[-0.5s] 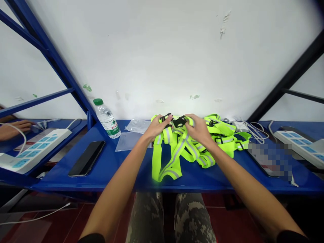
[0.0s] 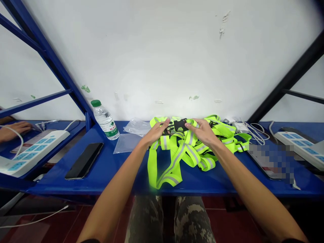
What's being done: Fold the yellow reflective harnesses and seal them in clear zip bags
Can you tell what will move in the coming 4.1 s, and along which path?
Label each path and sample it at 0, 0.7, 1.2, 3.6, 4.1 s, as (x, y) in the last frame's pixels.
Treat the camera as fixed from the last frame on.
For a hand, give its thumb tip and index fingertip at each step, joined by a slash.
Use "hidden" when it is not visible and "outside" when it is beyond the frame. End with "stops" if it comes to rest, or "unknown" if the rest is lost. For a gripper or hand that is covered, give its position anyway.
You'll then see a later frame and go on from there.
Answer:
left hand: (171, 118)/(172, 132) (167, 118)/(170, 132) (174, 125)/(174, 137) unknown
right hand: (184, 124)/(183, 125) (182, 127)/(182, 128) (178, 130)/(179, 133) (198, 168)/(196, 158) (171, 155)/(167, 148)

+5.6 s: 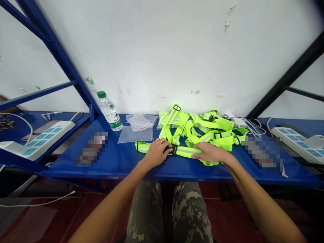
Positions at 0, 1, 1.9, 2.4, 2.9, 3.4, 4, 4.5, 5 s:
left hand: (173, 150)/(172, 149) (192, 163)/(180, 145) (174, 146)/(174, 148) (169, 145)/(162, 137) (163, 145)/(159, 139) (155, 154)/(149, 141) (172, 149)/(170, 138) (175, 151)/(174, 138) (172, 155)/(178, 144)
right hand: (191, 156)/(193, 152) (188, 144)/(186, 143) (185, 150)/(184, 139) (183, 152)/(177, 146) (171, 157)/(164, 149) (179, 156)/(171, 151) (181, 156)/(173, 152) (184, 153)/(177, 150) (191, 132)/(194, 127)

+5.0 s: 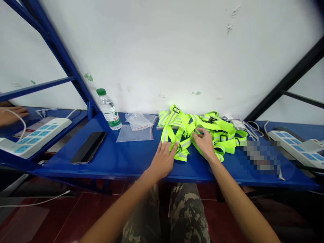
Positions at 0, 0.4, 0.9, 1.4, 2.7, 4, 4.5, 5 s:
yellow reflective harness: (178, 136) (177, 139) (176, 141) (179, 137) (177, 135) (176, 137) (178, 139) (175, 141)
left hand: (172, 155)/(178, 144) (175, 166)/(185, 152) (187, 175)/(185, 153) (181, 161)/(184, 153) (178, 152)/(182, 141) (180, 145)/(177, 143) (181, 148)/(177, 146) (179, 147)/(177, 146)
right hand: (192, 132)/(194, 128) (179, 122)/(181, 117) (168, 116)/(166, 107) (185, 162)/(177, 154) (180, 161)/(177, 148) (183, 128)/(190, 118) (185, 96)/(185, 97) (174, 126)/(178, 133)

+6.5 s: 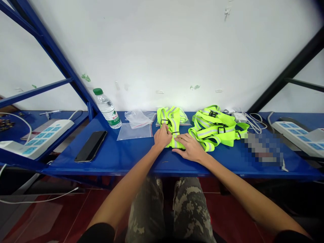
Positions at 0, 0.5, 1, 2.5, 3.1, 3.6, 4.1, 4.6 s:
yellow reflective harness: (172, 132) (169, 129) (167, 127) (171, 134) (172, 133) (171, 139) stops
left hand: (168, 132)/(169, 129) (169, 135)/(166, 128) (167, 133)/(162, 125) (173, 128)/(172, 127) (174, 131)/(173, 130) (169, 126)/(168, 127) (170, 129)/(169, 129) (168, 126)/(168, 128)
right hand: (174, 149)/(173, 140) (175, 147)/(172, 140) (172, 144)/(168, 139) (174, 128)/(175, 130) (172, 144)/(171, 139) (172, 131)/(171, 132) (169, 153)/(172, 137) (166, 151)/(167, 138)

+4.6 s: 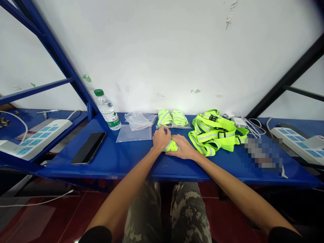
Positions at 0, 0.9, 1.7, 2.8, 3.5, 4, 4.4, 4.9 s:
yellow reflective harness: (171, 145) (175, 138) (177, 139) (179, 135) (177, 135) (177, 134) (176, 133) (179, 131)
clear zip bag: (137, 121) (154, 124) (157, 120) (163, 117) (162, 120) (162, 120) (162, 120) (165, 120)
left hand: (168, 129)/(168, 131) (165, 138)/(169, 136) (171, 135)/(176, 135) (177, 126)/(174, 124) (175, 126)/(175, 124) (177, 128)/(178, 126) (176, 127)/(177, 125) (174, 126)/(172, 124)
right hand: (166, 154)/(167, 141) (172, 145)/(174, 133) (170, 147)/(175, 132) (174, 140)/(182, 127) (175, 141)/(180, 130) (179, 136)/(180, 130) (180, 136)/(183, 129) (184, 134)/(187, 128)

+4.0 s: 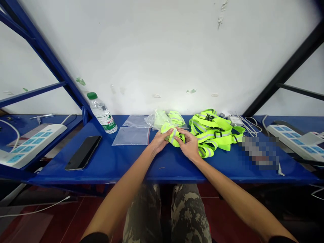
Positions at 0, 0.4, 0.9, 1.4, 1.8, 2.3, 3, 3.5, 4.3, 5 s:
yellow reflective harness: (173, 135) (172, 134) (175, 132) (174, 132) (177, 132) (175, 132) (172, 136) (178, 130) stops
clear zip bag: (158, 122) (157, 122) (160, 122) (158, 122) (158, 122) (162, 123) (159, 124) (170, 123) stops
left hand: (173, 130)/(174, 127) (172, 129)/(173, 126) (170, 127)/(169, 125) (159, 122)/(167, 124) (167, 127)/(167, 127) (172, 131)/(170, 127) (172, 131)/(172, 127) (175, 134)/(175, 131) (174, 131)/(176, 132) (175, 132)/(178, 134)
right hand: (175, 137)/(176, 132) (176, 137)/(179, 130) (180, 136)/(184, 129) (180, 135)/(184, 128) (181, 133)/(182, 128) (179, 136)/(182, 128) (176, 141)/(172, 131) (181, 133)/(186, 124) (179, 135)/(183, 128) (178, 134)/(183, 128)

